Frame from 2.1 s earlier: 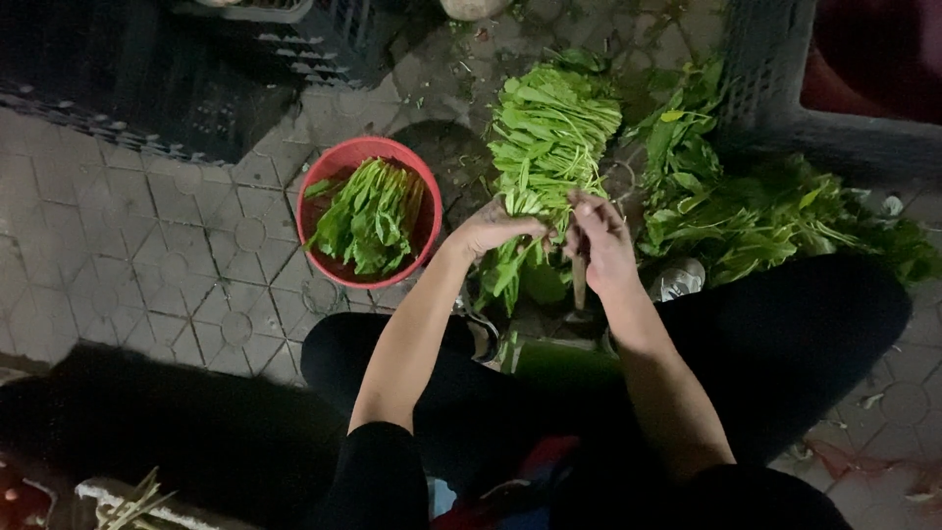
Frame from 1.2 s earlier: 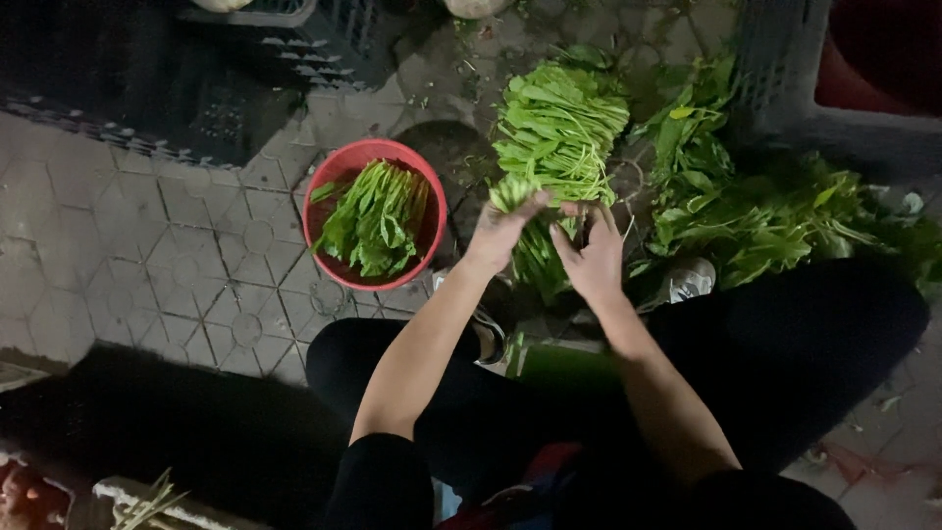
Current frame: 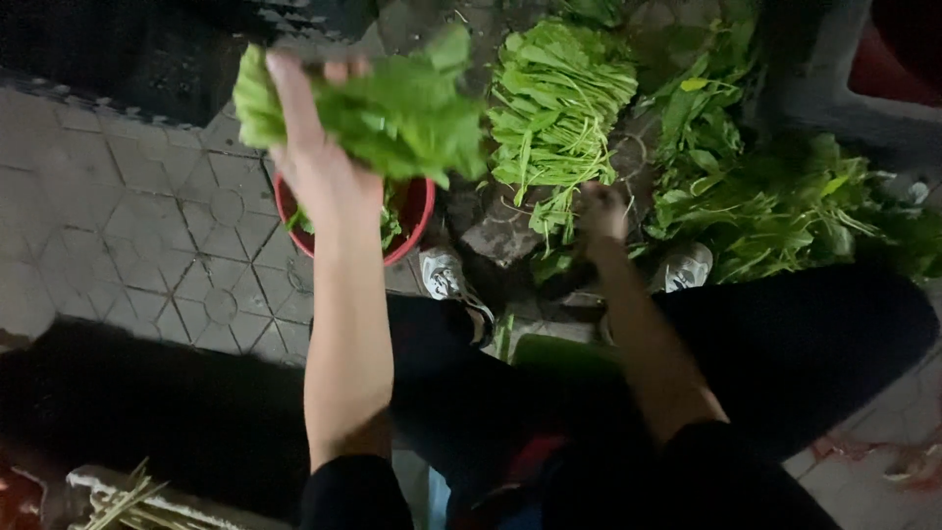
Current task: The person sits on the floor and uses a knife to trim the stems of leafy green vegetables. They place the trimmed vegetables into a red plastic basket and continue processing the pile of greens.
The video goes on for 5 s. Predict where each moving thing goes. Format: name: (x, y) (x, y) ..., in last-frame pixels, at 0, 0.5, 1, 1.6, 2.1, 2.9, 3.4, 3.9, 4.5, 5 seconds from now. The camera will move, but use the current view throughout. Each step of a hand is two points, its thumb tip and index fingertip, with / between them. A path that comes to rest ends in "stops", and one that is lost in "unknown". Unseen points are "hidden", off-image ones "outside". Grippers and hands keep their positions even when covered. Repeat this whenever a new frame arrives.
knife: hidden hidden (648, 146) (622, 240) (616, 262) (613, 215) (613, 219) hidden hidden hidden
small bunch of leafy greens: (361, 110) (347, 128) (452, 156) (534, 214) (541, 215) (545, 223) (548, 226) (410, 164) (331, 140) (352, 142)
left hand: (279, 68)/(297, 57) (313, 88)/(314, 75) (492, 138)/(480, 138) (566, 191)/(534, 219) (572, 212)/(559, 184) (559, 188)/(568, 182) (568, 205)/(569, 193) (416, 131)/(409, 146) (324, 100)/(333, 91) (349, 111)/(337, 99)
right hand: (598, 201)/(585, 190) (599, 179)/(605, 185) (607, 153)/(621, 149) (629, 174)/(617, 183) (639, 175)/(627, 190) (583, 207)/(592, 195) (580, 219)/(588, 211) (642, 226)/(625, 190) (603, 149)/(615, 153) (607, 171)/(608, 163)

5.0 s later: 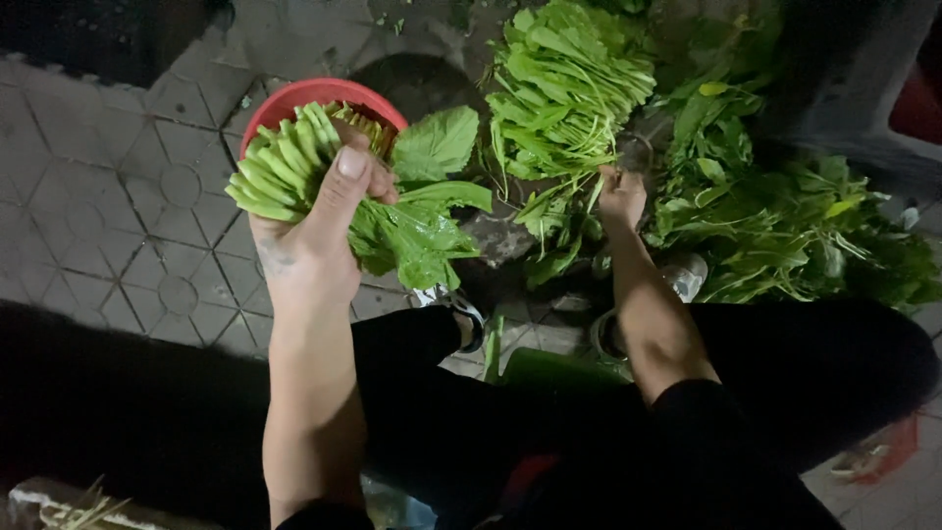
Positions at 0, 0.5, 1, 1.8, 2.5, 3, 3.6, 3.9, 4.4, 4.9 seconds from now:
knife: hidden hidden (695, 201) (630, 309) (621, 290) (643, 276) (677, 254) (696, 233) (733, 193) (830, 237)
small bunch of leafy greens: (361, 191) (419, 188) (527, 187) (536, 231) (543, 263) (551, 247) (539, 251) (501, 233) (568, 241) (580, 246)
single green leaf with stalk: hidden hidden hidden hidden hidden hidden (618, 281) (700, 294) (663, 267) (774, 203)
left hand: (359, 156)/(342, 136) (458, 163)/(448, 165) (589, 223)/(561, 172) (579, 221)/(529, 177) (583, 246)/(539, 246) (585, 223)/(551, 223) (544, 200)/(545, 188) (550, 221)/(540, 217) (605, 233)/(591, 231) (608, 219)/(579, 245)
right hand: (608, 171)/(609, 161) (604, 172)/(606, 166) (644, 199)/(643, 187) (648, 243)/(622, 214) (624, 228)/(622, 209) (728, 196)/(709, 208) (630, 251)/(645, 235) (705, 228)/(721, 209) (675, 211)/(694, 210) (753, 220)/(775, 201)

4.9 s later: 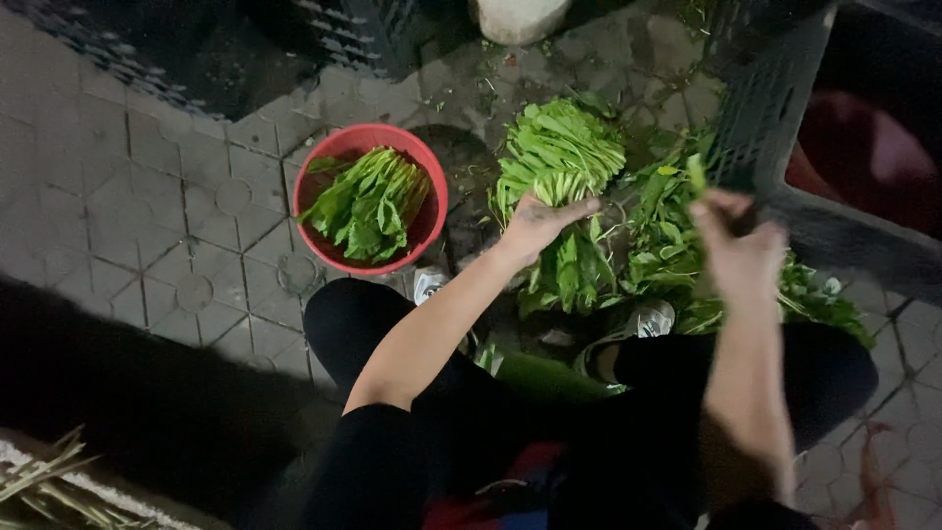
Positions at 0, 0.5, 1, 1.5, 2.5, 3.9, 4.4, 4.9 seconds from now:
knife: (740, 221) (604, 238) (594, 225) (532, 124) hidden (420, 244) (420, 265) (436, 270)
small bunch of leafy greens: (565, 236) (556, 234) (552, 269) (504, 192) (340, 239) hidden hidden hidden
large bunch of trimmed greens: (369, 203) (369, 203) (369, 203) (369, 203) (369, 203) (375, 203) (385, 206) (392, 221)
left hand: (587, 213)/(564, 236) (579, 212)/(578, 203) (592, 273)/(595, 236) (513, 214)/(458, 78) (344, 240)/(336, 223) (381, 179)/(377, 175) (384, 157)/(372, 166) (393, 172)/(381, 185)
right hand: (688, 209)/(702, 199) (580, 223)/(585, 217) (555, 232)/(560, 206) (493, 117)/(501, 121) (490, 249)/(500, 266) (414, 192)/(424, 198) (421, 192)/(433, 215) (421, 197)/(432, 202)

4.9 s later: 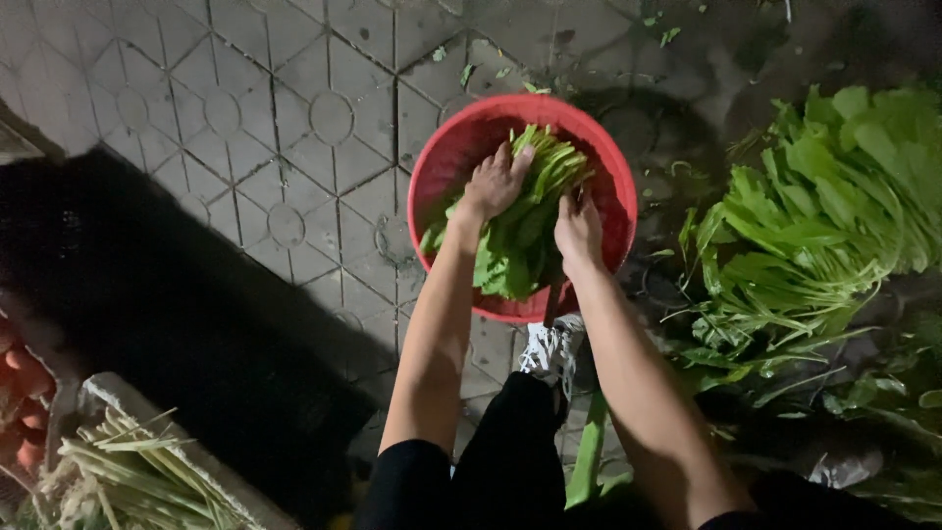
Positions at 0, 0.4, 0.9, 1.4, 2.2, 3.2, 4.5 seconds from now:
knife: (555, 291) (548, 292) (545, 288) (546, 298) (533, 294) (591, 293) hidden
left hand: (540, 147)/(516, 141) (554, 186)/(498, 149) (511, 156)/(506, 148) (537, 184)/(501, 157) (565, 187)/(521, 179) (540, 167)/(506, 148) (581, 195)/(507, 155)
right hand: (568, 188)/(580, 185) (578, 195)/(594, 191) (552, 187)/(584, 171) (537, 193)/(569, 171) (551, 206)/(571, 193) (560, 186)/(583, 168) (531, 141)/(537, 139)

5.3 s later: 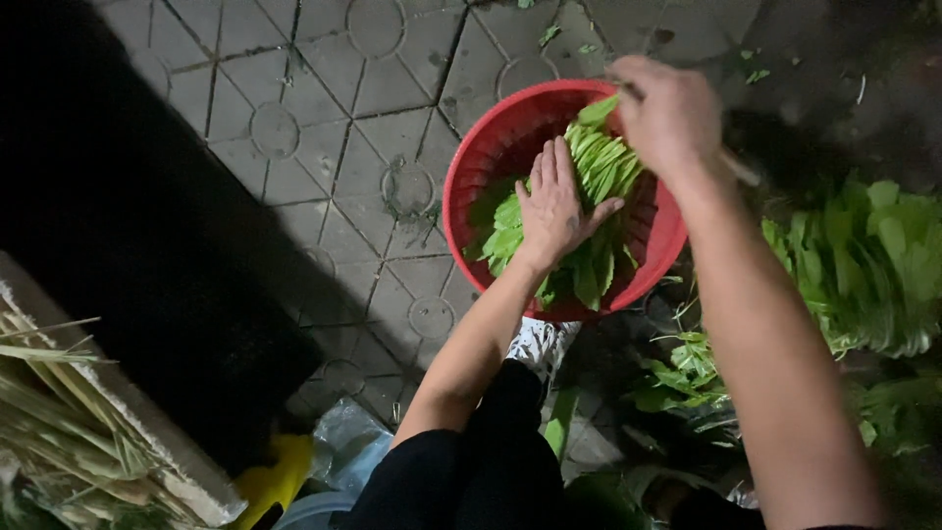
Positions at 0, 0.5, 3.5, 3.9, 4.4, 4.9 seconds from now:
knife: (732, 166) (814, 319) hidden hidden hidden hidden
red tying strip: hidden hidden hidden outside (653, 459) (624, 357)
loose green leaf: (601, 109) (828, 211) hidden hidden hidden hidden
left hand: (623, 200)/(559, 139) (610, 203)/(546, 137) (224, 391)/(219, 371) outside (537, 419)/(537, 412) (500, 297)/(501, 297)
right hand: (622, 91)/(610, 65) (903, 255)/(911, 253) (849, 335)/(843, 320) outside (764, 517)/(749, 490) (740, 422)/(736, 413)

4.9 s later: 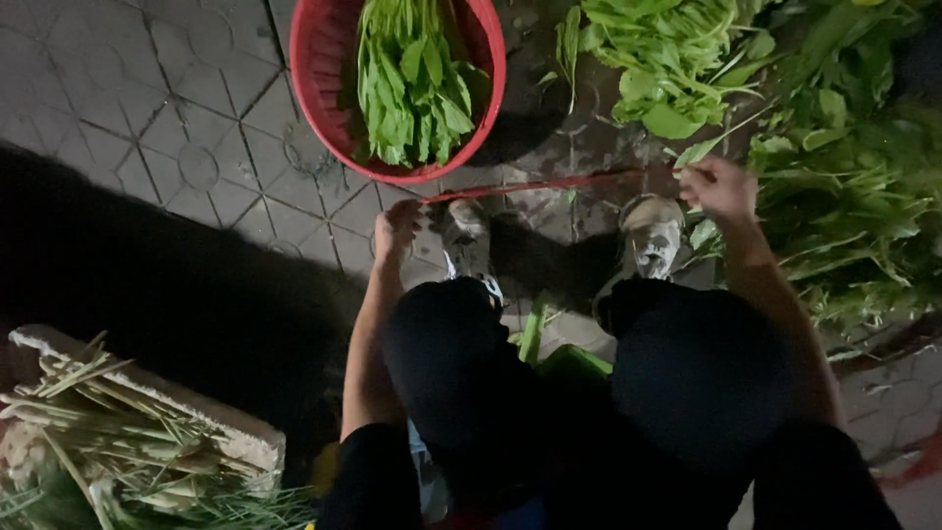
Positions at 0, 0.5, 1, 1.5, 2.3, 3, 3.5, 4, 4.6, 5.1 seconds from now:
large bunch of trimmed greens: (411, 77) (411, 77) (420, 76) (424, 89) (429, 95) (407, 69) (382, 113) (562, 135) (554, 232) (550, 233)
red tying strip: (548, 183) (550, 210) (521, 210) (521, 210) hidden hidden hidden hidden hidden hidden
left hand: (416, 198)/(420, 199) (415, 233)/(416, 231) (349, 48)/(359, 63) (376, 34)/(386, 61) (428, 26)/(391, 60) (403, 28)/(369, 14) (416, 173)/(284, 67) unknown
right hand: (687, 171)/(685, 168) (686, 199)/(697, 201) (437, 20)/(478, 16) (415, 18)/(467, 43) (461, 38)/(469, 37) (424, 53)/(447, 24) (414, 140)/(447, 51) (615, 138)/(649, 80) (575, 215)/(587, 190) (573, 215)/(590, 189)

